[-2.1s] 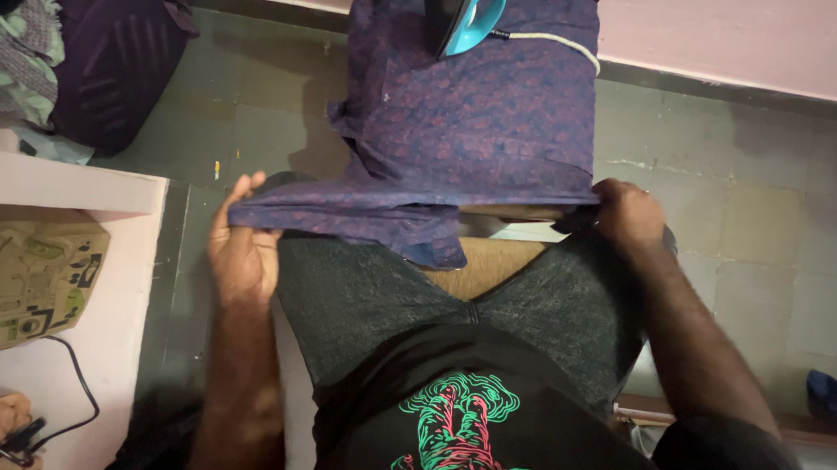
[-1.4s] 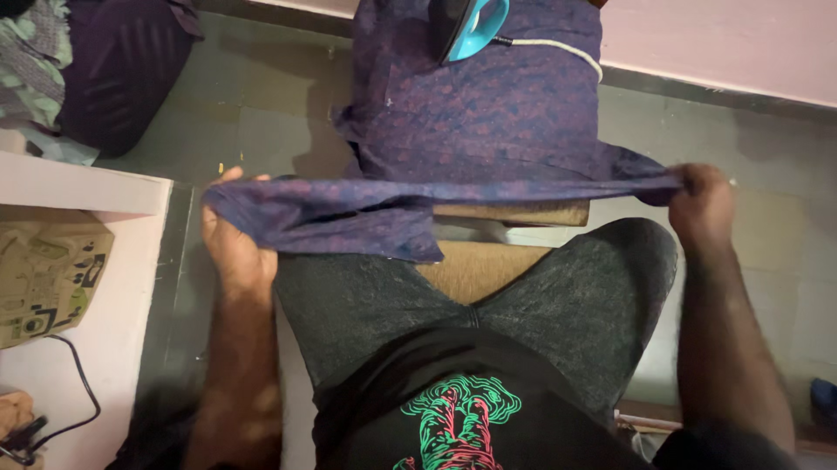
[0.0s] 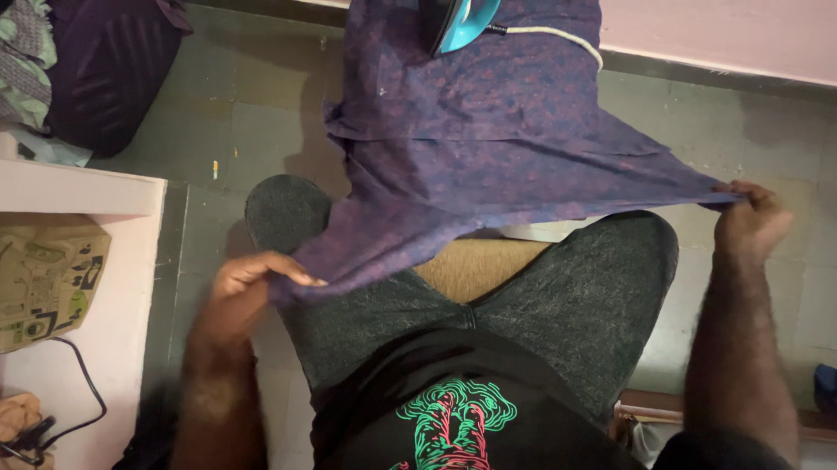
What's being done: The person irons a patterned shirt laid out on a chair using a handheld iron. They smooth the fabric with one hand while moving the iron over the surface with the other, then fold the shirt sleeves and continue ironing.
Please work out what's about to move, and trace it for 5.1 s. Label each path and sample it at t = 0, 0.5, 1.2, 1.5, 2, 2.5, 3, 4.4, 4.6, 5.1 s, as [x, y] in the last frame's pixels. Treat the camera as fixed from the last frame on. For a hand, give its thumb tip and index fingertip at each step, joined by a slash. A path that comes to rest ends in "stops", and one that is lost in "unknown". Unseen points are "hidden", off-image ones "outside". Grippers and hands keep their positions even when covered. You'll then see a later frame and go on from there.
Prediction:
purple patterned shirt: [468, 141] [471, 142] [473, 143] [466, 142] [474, 140] [472, 142] [468, 142] [464, 150] [458, 152] [453, 160]
left hand: [273, 291]/[298, 287] [362, 307]/[395, 298] [415, 272]/[414, 260] [392, 245]/[390, 219] [384, 291]/[400, 279] [294, 368]/[307, 367] [262, 245]/[274, 261] [335, 142]/[344, 168] [339, 149]/[346, 168] [328, 146]/[330, 149]
right hand: [732, 199]/[733, 186] [720, 196]/[717, 185] [470, 294]/[459, 259] [446, 294]/[427, 268] [483, 259]/[456, 238] [450, 279]/[432, 228] [502, 225]/[485, 197] [605, 149]/[610, 149] [607, 132]/[628, 110] [483, 30]/outside

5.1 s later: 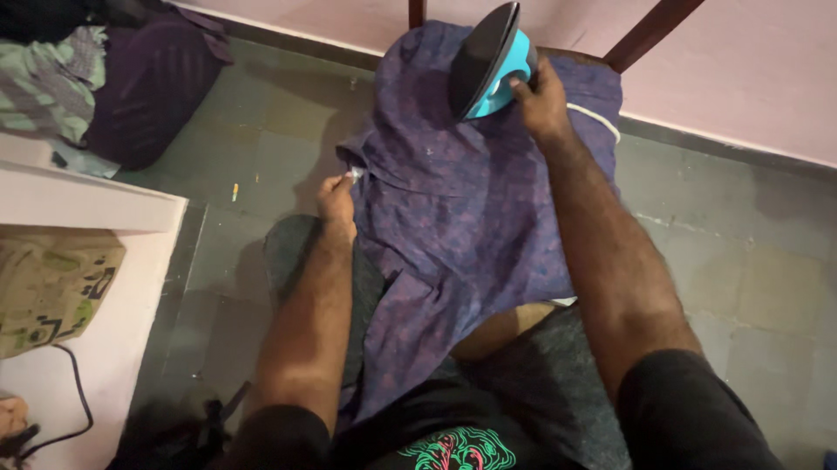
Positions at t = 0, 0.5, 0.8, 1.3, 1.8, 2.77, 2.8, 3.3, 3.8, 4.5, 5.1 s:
purple patterned shirt: [468, 196] [478, 183] [478, 183] [478, 183] [494, 190] [511, 178] [513, 178] [502, 178] [502, 171] [496, 182] [492, 181]
turquoise and grey iron: [493, 68] [494, 118] [491, 127] [473, 120] [473, 104] [486, 94] [487, 94] [492, 88] [501, 89] [516, 87] [515, 95]
left hand: [349, 175]/[350, 178] [488, 185]/[483, 153] [523, 164]/[506, 156] [519, 139]/[504, 113] [525, 137]/[514, 111] [535, 130]/[525, 109] [535, 129]/[525, 109] [539, 128]/[531, 102] [550, 135]/[543, 102] [566, 135]/[561, 109] [567, 142]/[560, 111]
right hand: [511, 83]/[517, 56] [509, 136]/[522, 118] [510, 151]/[526, 130] [505, 150]/[506, 120] [626, 81]/[631, 70] [721, 45]/[722, 47] [721, 46]/[722, 48] [715, 59]/[723, 57] [595, 266]/[605, 248] [609, 285]/[634, 288] [613, 201]/[619, 201]

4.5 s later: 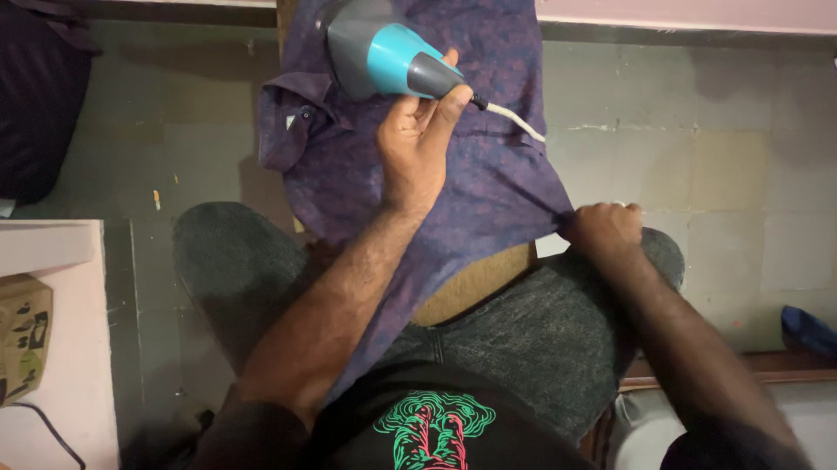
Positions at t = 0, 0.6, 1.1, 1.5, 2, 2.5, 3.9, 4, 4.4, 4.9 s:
purple patterned shirt: [432, 144] [428, 143] [421, 132] [424, 129] [423, 128] [423, 130] [405, 147] [404, 143] [411, 142] [418, 141]
turquoise and grey iron: [391, 56] [391, 66] [380, 68] [381, 66] [387, 63] [395, 64] [563, 72] [559, 68] [544, 82] [547, 91]
left hand: [462, 99]/[452, 68] [463, 107]/[451, 72] [453, 109]/[441, 71] [457, 109]/[447, 75] [465, 110]/[457, 74] [474, 113]/[468, 75] [331, 119]/[317, 109] [326, 131]/[292, 110] [310, 124]/[305, 127] [305, 79]/[305, 86]
right hand: [558, 230]/[583, 227] [548, 142]/[555, 140] [532, 136]/[533, 137] [535, 126]/[531, 113] [552, 109]/[556, 96] [562, 126]/[568, 127] [584, 86]/[603, 62] [583, 85]/[597, 61] [566, 95]/[580, 74] [569, 103]/[585, 81]

